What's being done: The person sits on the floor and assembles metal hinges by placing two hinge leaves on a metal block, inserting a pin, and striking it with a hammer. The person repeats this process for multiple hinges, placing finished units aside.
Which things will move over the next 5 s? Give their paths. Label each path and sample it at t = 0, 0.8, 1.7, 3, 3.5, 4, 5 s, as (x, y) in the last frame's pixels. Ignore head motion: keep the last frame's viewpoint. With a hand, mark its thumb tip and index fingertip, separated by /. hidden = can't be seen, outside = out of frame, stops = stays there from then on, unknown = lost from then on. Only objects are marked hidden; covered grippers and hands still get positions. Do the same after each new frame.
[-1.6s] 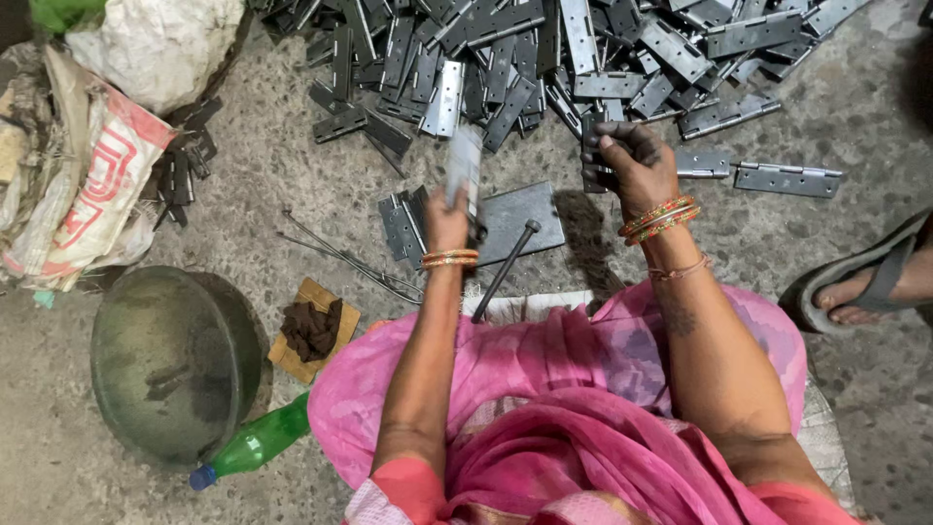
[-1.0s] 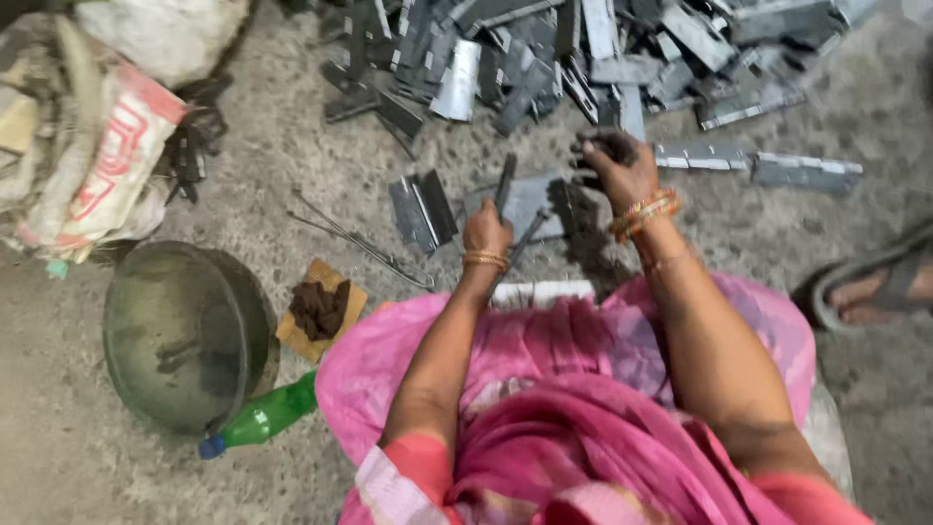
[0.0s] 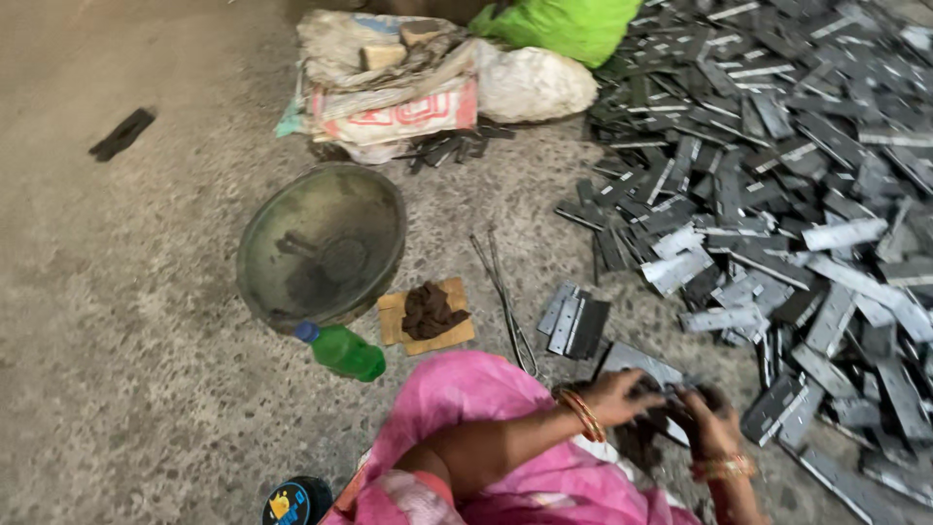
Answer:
long steel bolt used as hammer: hidden hidden (649, 409) (691, 374) (723, 398) (864, 384) (644, 366)
steel butt hinge: (663, 391) (709, 390) (721, 415) (685, 401) (663, 386) stops
left hand: (677, 400)/(662, 379) (713, 408)/(692, 388) (624, 414)/(628, 403) (633, 372)/(633, 357) (631, 365)/(664, 364) (679, 354)/(707, 340) (593, 367)/(596, 359)
right hand: (687, 392)/(687, 384) (702, 390)/(712, 376) (694, 403)/(742, 412) (673, 402)/(689, 403) (647, 397)/(659, 405) (651, 396)/(665, 400) (668, 400)/(689, 381)

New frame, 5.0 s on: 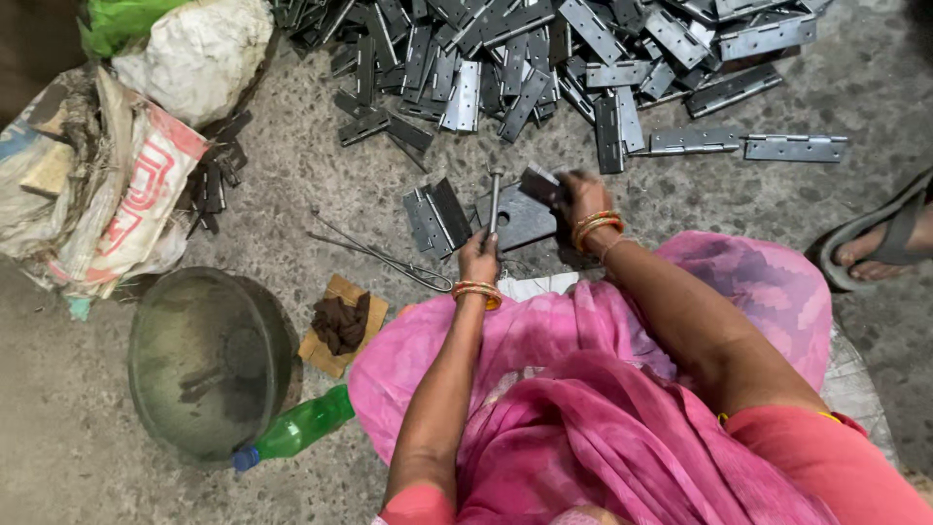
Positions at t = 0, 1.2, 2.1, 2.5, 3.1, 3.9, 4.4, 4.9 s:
long steel bolt used as hammer: (494, 211) (484, 184) (521, 212) (512, 224) (478, 169) (493, 192) (536, 198) (394, 251)
steel butt hinge: (542, 187) (555, 203) (575, 189) (571, 206) (551, 192) (553, 201) (562, 213) (573, 182)
left hand: (488, 231)/(486, 222) (496, 224)/(495, 231) (518, 233)/(513, 229) (515, 249)/(502, 253) (484, 217)/(486, 218) (506, 222)/(503, 223) (520, 216)/(514, 212) (424, 239)/(438, 240)
right hand: (555, 198)/(554, 170) (561, 220)/(579, 202) (579, 197)/(600, 184) (567, 216)/(587, 206) (540, 191)/(558, 189) (546, 199)/(553, 190) (560, 202)/(557, 181) (567, 164)/(571, 164)

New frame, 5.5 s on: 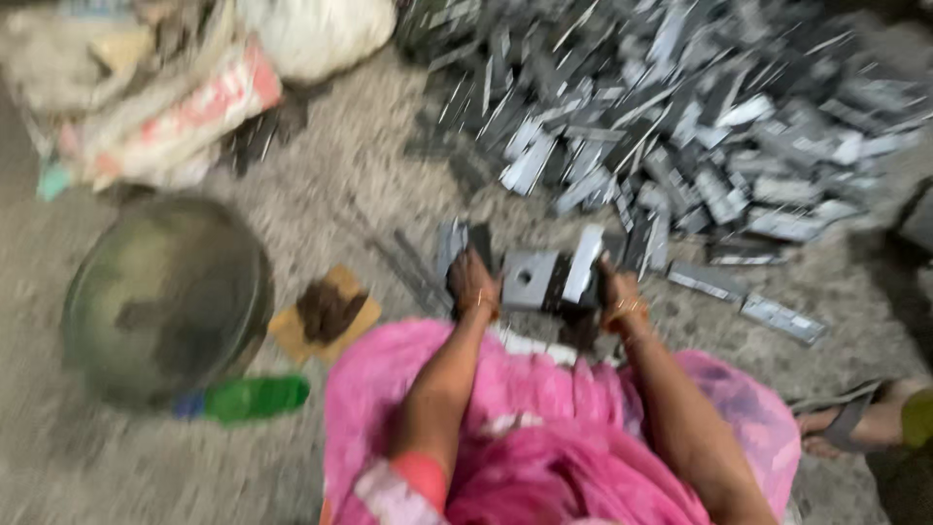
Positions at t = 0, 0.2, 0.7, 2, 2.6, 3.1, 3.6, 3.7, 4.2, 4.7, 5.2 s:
steel butt hinge: (579, 270) (580, 268) (583, 265) (652, 284) (700, 349) (729, 450) outside outside hidden hidden hidden
steel butt hinge: (469, 248) (468, 246) (465, 245) (616, 292) (678, 375) (770, 506) outside outside hidden hidden hidden
left hand: (503, 268)/(467, 242) (501, 264)/(467, 243) (477, 256)/(471, 248) (619, 277)/(621, 257) (657, 380)/(673, 352) (614, 387)/(635, 372) (569, 335)/(584, 321) (564, 330)/(578, 315) (520, 307)/(528, 292) (465, 242)/(463, 230) (453, 237)/(450, 239)
right hand: (601, 246)/(603, 275) (595, 247)/(601, 273) (599, 245)/(612, 260) (651, 267)/(625, 253) (700, 350)/(683, 328) (754, 449)/(743, 431) outside outside outside (772, 344)/(769, 335) (646, 301)/(646, 294)

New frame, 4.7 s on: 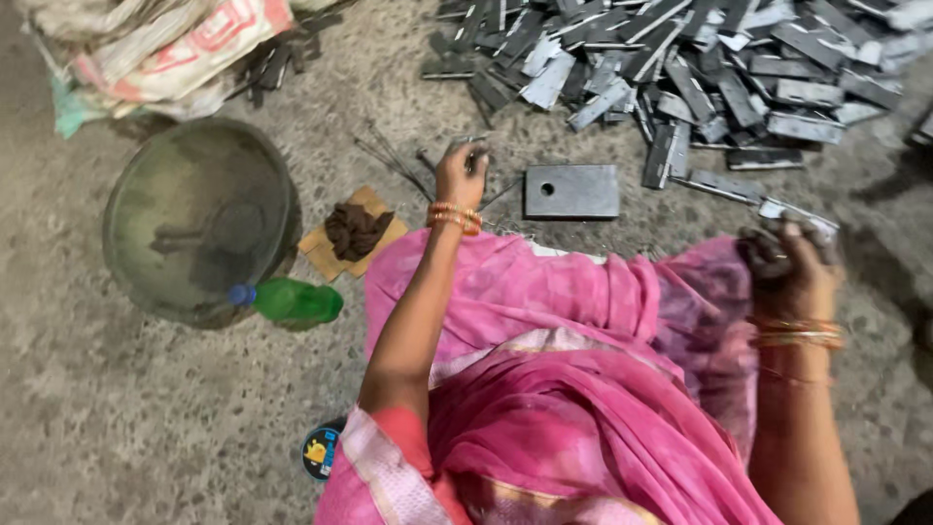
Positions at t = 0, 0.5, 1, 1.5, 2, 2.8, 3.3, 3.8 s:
steel butt hinge: (472, 155) (474, 159) (482, 155) (493, 162) (582, 194) (581, 179) (610, 189) (706, 214)
left hand: (487, 158)/(485, 147) (472, 163)/(469, 166) (472, 156)/(461, 150) (504, 160)/(504, 168) (563, 182)/(549, 181) (578, 185)/(563, 188) (598, 188)/(595, 186) (548, 181)/(549, 188)
right hand: (791, 231)/(789, 225) (664, 215)/(664, 211) (625, 166)/(621, 165) (615, 175)/(611, 174) (619, 190)/(616, 186) (613, 193)/(617, 191) (611, 192)/(612, 198) (715, 225)/(712, 226)

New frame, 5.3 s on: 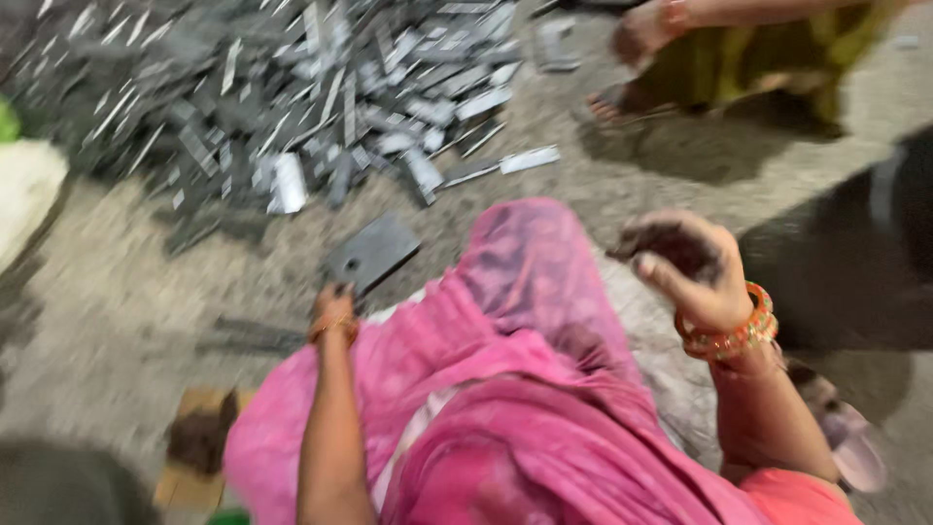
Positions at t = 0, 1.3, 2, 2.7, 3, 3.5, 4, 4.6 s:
folded dark steel hinge: hidden (340, 177) (340, 177) (346, 198) (336, 231) (352, 250) (382, 233) (381, 231)
left hand: (354, 275)/(346, 275) (392, 279)/(386, 279) (362, 249)/(347, 237) (355, 227)/(340, 217) (337, 240)/(336, 239) (352, 280)/(341, 276) (390, 268)/(380, 257) (386, 263)/(388, 260)
right hand: (644, 262)/(635, 237) (430, 180)/(425, 174) (402, 220)/(404, 208) (390, 228)/(393, 215) (386, 239)/(388, 227) (385, 245)/(386, 233) (376, 252)/(394, 249) (380, 247)/(389, 246)

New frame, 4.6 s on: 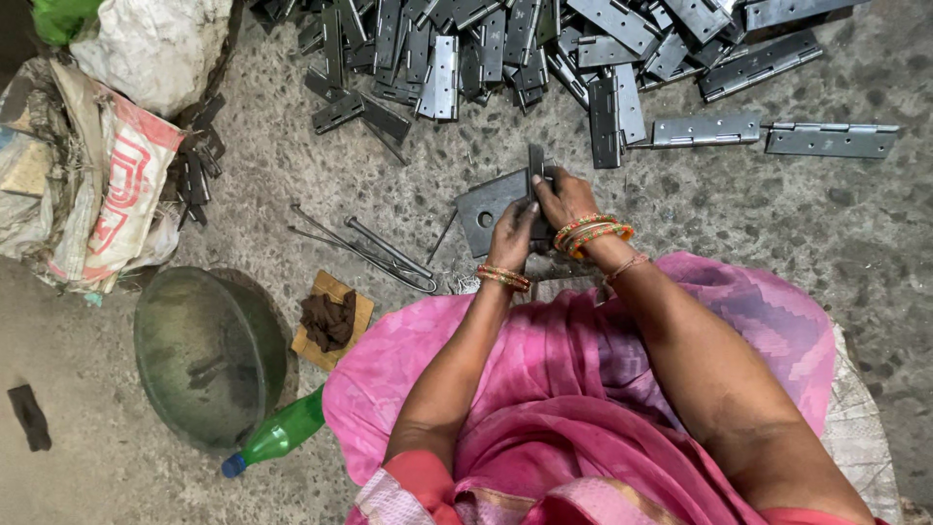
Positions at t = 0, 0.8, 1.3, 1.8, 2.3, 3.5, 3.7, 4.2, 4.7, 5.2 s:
long steel bolt used as hammer: (389, 246) (389, 246) (389, 246) (389, 246) (389, 246) (391, 236) (393, 233) (576, 119) (496, 136) (466, 237)
folded dark steel hinge: (535, 182) (495, 184) (419, 151) (518, 191) (583, 159) (577, 172) (573, 169) (565, 172) (555, 169) (533, 190)
left hand: (533, 205)/(537, 197) (493, 203)/(478, 195) (472, 188)/(456, 180) (533, 215)/(516, 202) (488, 199)/(476, 189) (412, 231)/(415, 233) (408, 218)/(420, 225) (514, 177)/(514, 153) (484, 179)/(484, 159) (474, 229)/(480, 224)
right hand: (533, 179)/(545, 173) (550, 162)/(552, 154) (549, 172)/(553, 158) (534, 185)/(555, 175) (569, 164)/(600, 141) (565, 190)/(598, 160) (569, 181)/(590, 156) (564, 191)/(571, 174) (562, 186)/(566, 167) (552, 201)/(561, 190)

